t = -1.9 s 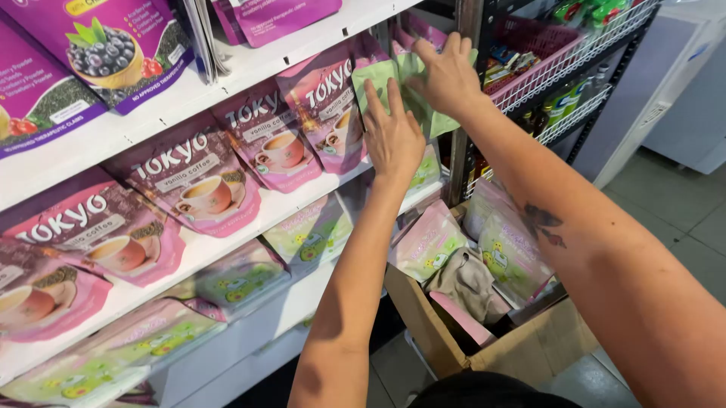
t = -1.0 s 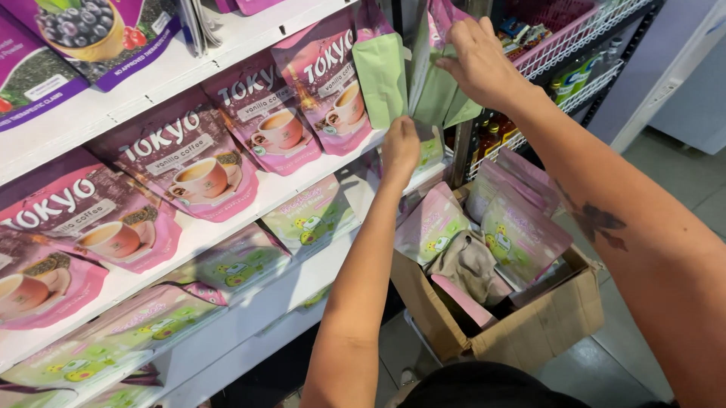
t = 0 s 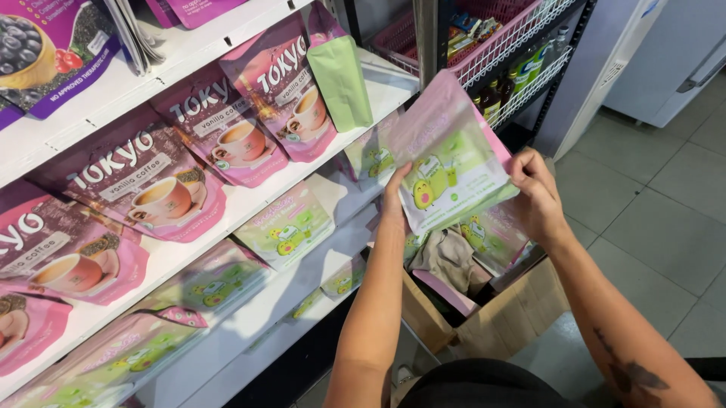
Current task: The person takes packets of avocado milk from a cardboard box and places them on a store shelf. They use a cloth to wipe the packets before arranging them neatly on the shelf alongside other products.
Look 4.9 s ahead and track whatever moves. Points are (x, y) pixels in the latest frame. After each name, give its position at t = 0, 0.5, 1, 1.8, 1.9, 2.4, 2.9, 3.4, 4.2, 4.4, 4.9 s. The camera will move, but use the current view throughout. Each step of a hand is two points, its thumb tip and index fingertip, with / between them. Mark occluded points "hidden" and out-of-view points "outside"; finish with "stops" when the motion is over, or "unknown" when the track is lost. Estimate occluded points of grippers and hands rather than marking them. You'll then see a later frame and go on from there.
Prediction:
pink and green avocado milk packet: (449, 156) (500, 180) (442, 276) outside outside outside (199, 396) outside outside outside (198, 404)
left hand: (406, 165)/(421, 164) (438, 176)/(429, 164) (375, 241)/(377, 233) outside outside (178, 392)/(181, 382) (158, 354)/(145, 344) (210, 360)/(156, 374) (206, 371)/(178, 375) (210, 376)/(177, 384) (202, 370)/(170, 375)
right hand: (518, 175)/(519, 178) (545, 194)/(537, 178) (474, 267)/(468, 217) outside/(285, 363) outside/(270, 359) (238, 373)/(233, 348) (222, 339)/(217, 324) (222, 344)/(220, 315) (215, 368)/(207, 336) (218, 366)/(203, 338) (222, 354)/(210, 326)

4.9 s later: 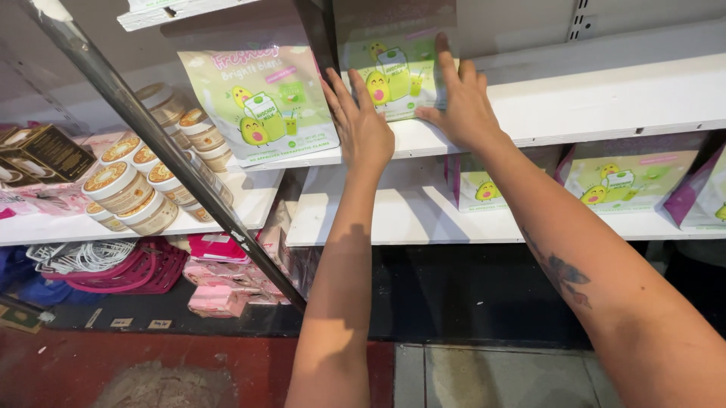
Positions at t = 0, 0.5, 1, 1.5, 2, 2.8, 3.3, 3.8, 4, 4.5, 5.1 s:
pink and green avocado milk packet: (394, 62) (392, 56) outside stops
left hand: (382, 115)/(352, 69) (387, 120)/(359, 82) (432, 102)/(401, 55) outside unknown
right hand: (417, 120)/(443, 40) (399, 118)/(442, 27) (439, 92)/(471, 17) unknown

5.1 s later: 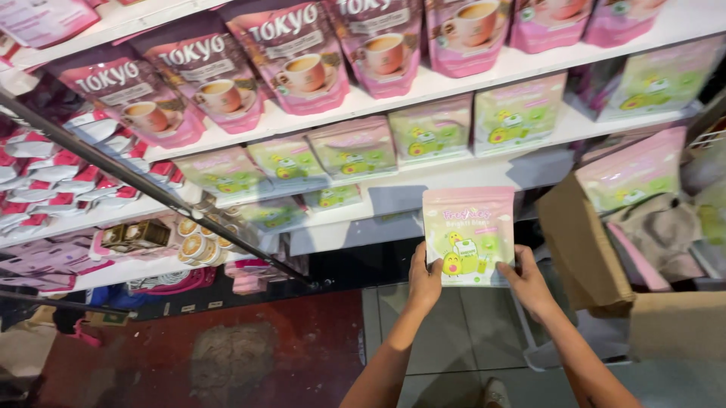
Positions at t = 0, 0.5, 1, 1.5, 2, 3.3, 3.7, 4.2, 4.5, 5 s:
pink and green avocado milk packet: (470, 237) (361, 219) (346, 187) (352, 180) (355, 186) (348, 206) (350, 212) (345, 207) stops
left hand: (441, 260)/(429, 241) (342, 238)/(333, 222) (332, 195)/(319, 184) (342, 189)/(326, 185) (336, 206)/(316, 206) (348, 212)/(321, 209) (364, 222)/(340, 213) (420, 226)/(404, 206) (479, 233)/(468, 204) (596, 278)/(594, 233)
right hand: (499, 263)/(503, 251) (374, 239)/(390, 219) (359, 200)/(371, 176) (365, 196)/(379, 167) (367, 203)/(384, 171) (363, 216)/(382, 185) (363, 218)/(387, 185) (424, 219)/(441, 201) (492, 227)/(519, 207) (634, 285)/(691, 271)

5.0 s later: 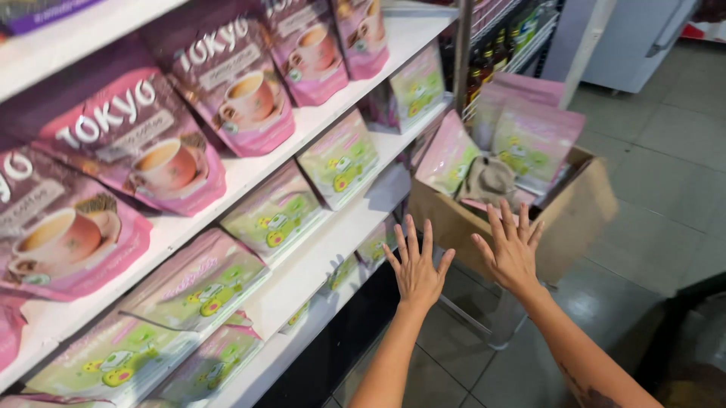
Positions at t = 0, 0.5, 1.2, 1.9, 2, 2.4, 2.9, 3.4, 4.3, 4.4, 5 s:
beige cloth: (490, 181) (490, 181) (490, 181) (543, 156) (533, 162) (526, 160) (547, 138) (493, 142) (481, 167) (488, 145) (487, 135)
pink and green avocado milk packet: (447, 156) (447, 156) (447, 156) (447, 156) (447, 156) (454, 159) (450, 166) (468, 148) (481, 165) (482, 170) (472, 164)
left hand: (452, 251)/(425, 221) (496, 221)/(474, 193) (504, 184)/(487, 173) (582, 100)/(574, 107) (578, 107)/(565, 106) (460, 175)/(445, 178) (450, 186)/(446, 193) (450, 132)/(447, 138) (458, 157)/(455, 152) (465, 146)/(472, 146) (457, 142)/(465, 147)
right hand: (474, 238)/(492, 205) (518, 218)/(533, 190) (516, 180)/(521, 155) (576, 110)/(541, 129) (578, 111)/(541, 133) (546, 132)/(541, 155) (577, 110)/(567, 119) (526, 123)/(517, 119) (491, 180)/(487, 156) (492, 148)/(493, 130) (507, 128)/(510, 117)

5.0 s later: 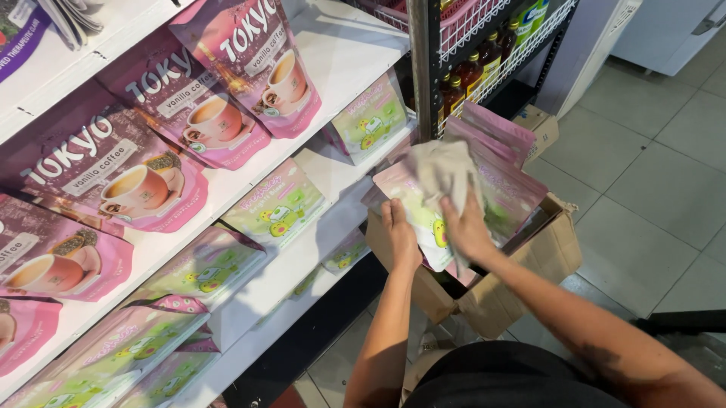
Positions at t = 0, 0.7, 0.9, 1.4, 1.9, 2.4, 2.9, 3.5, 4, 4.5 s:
beige cloth: (446, 176) (485, 197) (462, 187) (438, 178) (416, 207) (425, 166) (393, 72) (358, 38) (361, 43) (450, 113)
pink and green avocado milk packet: (422, 210) (438, 197) (432, 207) (450, 206) (450, 194) (365, 121) (358, 11) (303, 12) (298, 11) (338, 19)
left hand: (394, 200)/(404, 204) (410, 194)/(389, 192) (433, 193)/(417, 189) (410, 219)/(433, 214) (410, 205)/(428, 199) (352, 127)/(367, 122) (336, 8)/(335, 12) (330, 59)/(310, 54) (330, 93)/(298, 84) (374, 187)/(343, 192)
right hand: (443, 199)/(457, 177) (473, 200)/(477, 194) (453, 213)/(457, 207) (415, 188)/(434, 162) (417, 212)/(427, 184) (443, 161)/(443, 142) (396, 64)/(406, 46) (355, 52)/(361, 29) (358, 51)/(364, 29) (454, 114)/(454, 97)

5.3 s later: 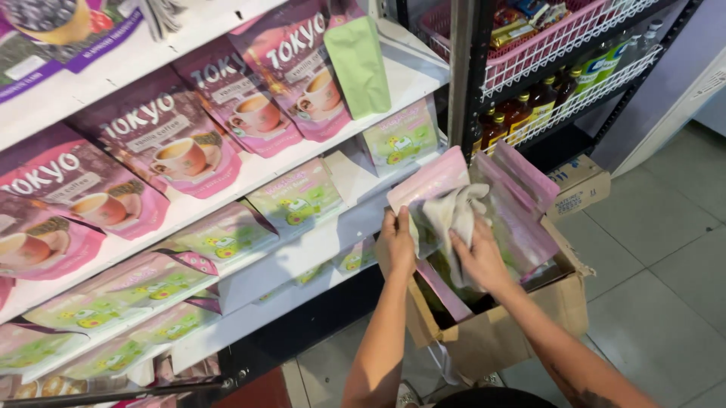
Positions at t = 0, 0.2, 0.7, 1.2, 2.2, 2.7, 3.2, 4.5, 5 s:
beige cloth: (457, 218) (437, 217) (412, 238) (483, 247) (465, 200) (465, 228) (431, 197) (430, 189) (479, 198)
pink and green avocado milk packet: (433, 198) (422, 196) (416, 213) (426, 226) (428, 217) (434, 241) (423, 248) (411, 208) (445, 168)
left hand: (404, 209)/(405, 212) (390, 210)/(401, 209) (384, 219)/(386, 211) (387, 208)/(401, 205) (395, 226)/(392, 212) (401, 209)/(410, 200) (393, 199)/(414, 191) (390, 198)/(425, 192) (428, 149)/(456, 164)
right hand: (451, 235)/(458, 213) (411, 244)/(426, 219) (391, 257)/(400, 230) (478, 221)/(472, 223) (476, 179)/(475, 189) (454, 216)/(456, 212) (420, 192)/(440, 185) (407, 189)/(428, 174) (449, 226)/(459, 196)

